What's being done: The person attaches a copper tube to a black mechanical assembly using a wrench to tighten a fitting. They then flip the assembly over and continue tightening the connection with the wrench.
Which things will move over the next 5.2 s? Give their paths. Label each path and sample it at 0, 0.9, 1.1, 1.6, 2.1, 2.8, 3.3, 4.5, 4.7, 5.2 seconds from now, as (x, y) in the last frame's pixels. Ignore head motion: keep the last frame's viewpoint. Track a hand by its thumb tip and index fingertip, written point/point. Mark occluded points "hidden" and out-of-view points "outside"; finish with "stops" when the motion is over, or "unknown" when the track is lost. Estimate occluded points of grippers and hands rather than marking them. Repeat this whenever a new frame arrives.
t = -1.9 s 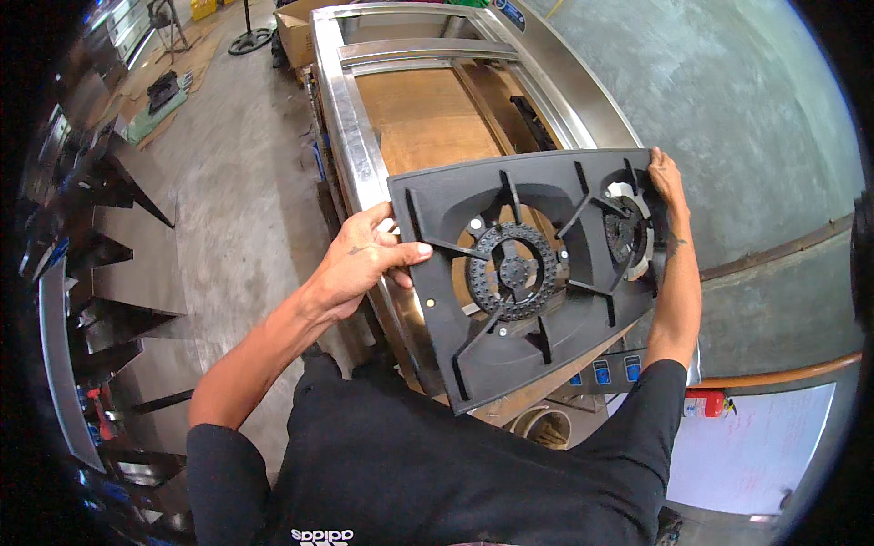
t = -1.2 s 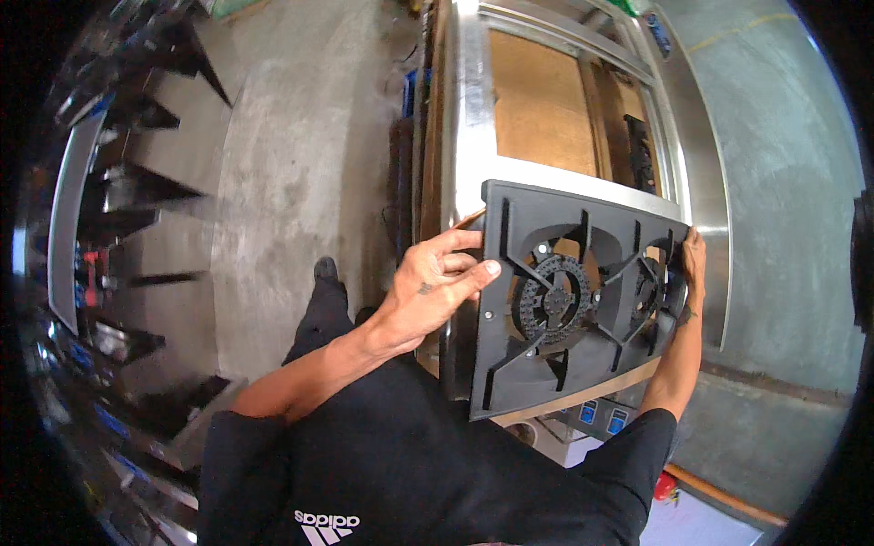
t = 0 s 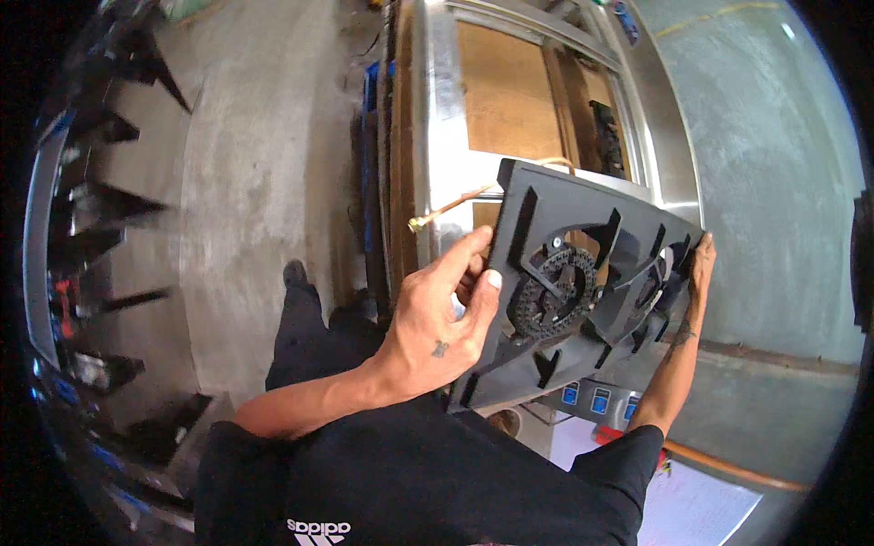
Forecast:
black two-burner stove assembly: (587, 287) (607, 204) (597, 231) (558, 271) (542, 276) stops
bent copper tube with brass fittings: (467, 198) (557, 103) (525, 160) (472, 350) (442, 359) (431, 362) (438, 365) (454, 371) (454, 374) (453, 384)
left hand: (506, 280)/(494, 237) (419, 158)/(445, 159) (420, 207)/(436, 207) (409, 303)/(429, 300) (393, 300)/(419, 297) (385, 294)/(418, 297) (384, 291)/(412, 292) (435, 377)/(415, 363) (437, 380)/(414, 371) (439, 392)/(420, 391)
right hand: (708, 232)/(696, 241) (719, 251)/(707, 244) (710, 255)/(697, 252) (664, 309)/(659, 295) (637, 296)/(637, 294) (632, 304)/(647, 298) (654, 308)/(667, 301) (572, 331)/(552, 299) (576, 333)/(561, 299) (578, 335)/(561, 300)

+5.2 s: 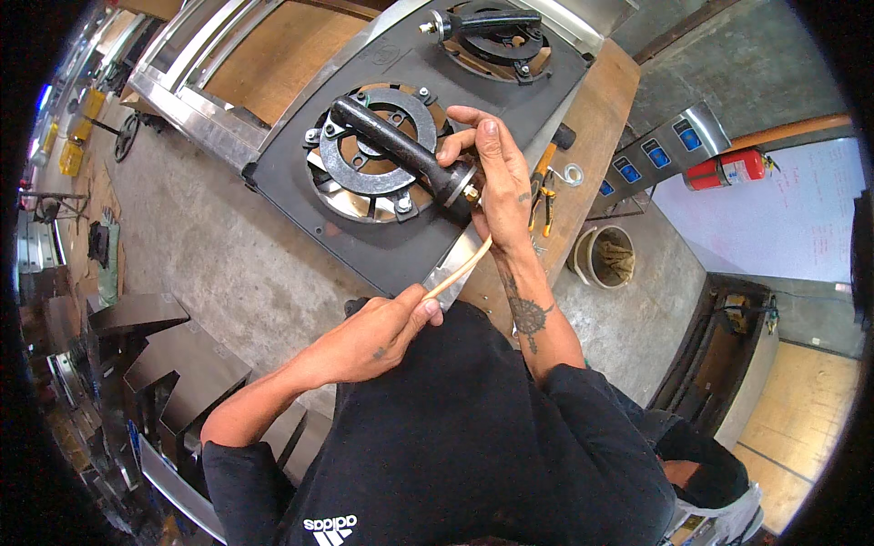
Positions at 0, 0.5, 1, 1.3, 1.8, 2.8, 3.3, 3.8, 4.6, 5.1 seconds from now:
left hand: (432, 305)/(429, 316) (441, 308)/(438, 324) (387, 288)/(399, 291) (288, 227)/(312, 217) (196, 229)/(208, 208) (298, 345)/(300, 339) (344, 308)/(340, 308) (310, 347)/(316, 348) (318, 325)/(321, 325) (318, 327)/(320, 330)
right hand: (491, 121)/(450, 113) (490, 119)/(449, 113) (576, 135)/(533, 112) (530, 195)/(520, 172) (561, 225)/(556, 208) (448, 318)/(446, 311) (439, 364)/(441, 360) (455, 361)/(458, 358) (445, 363)/(447, 360) (445, 356)/(448, 353)

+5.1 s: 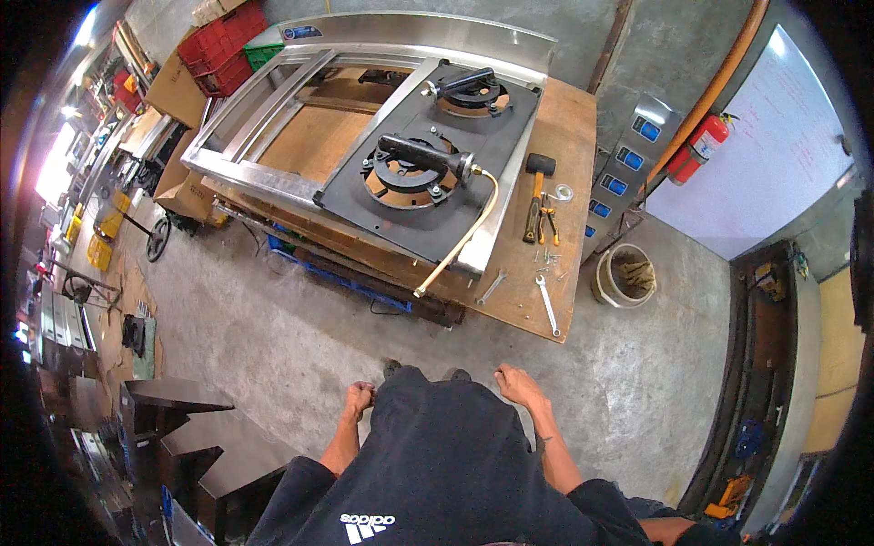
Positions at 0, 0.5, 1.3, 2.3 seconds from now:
left hand: (370, 383)/(372, 387) (367, 356)/(369, 357) (383, 268)/(404, 229) (407, 262)/(414, 233)
right hand: (497, 374)/(499, 375) (492, 375)/(495, 375) (553, 146)/(547, 146) (523, 92)/(531, 102)

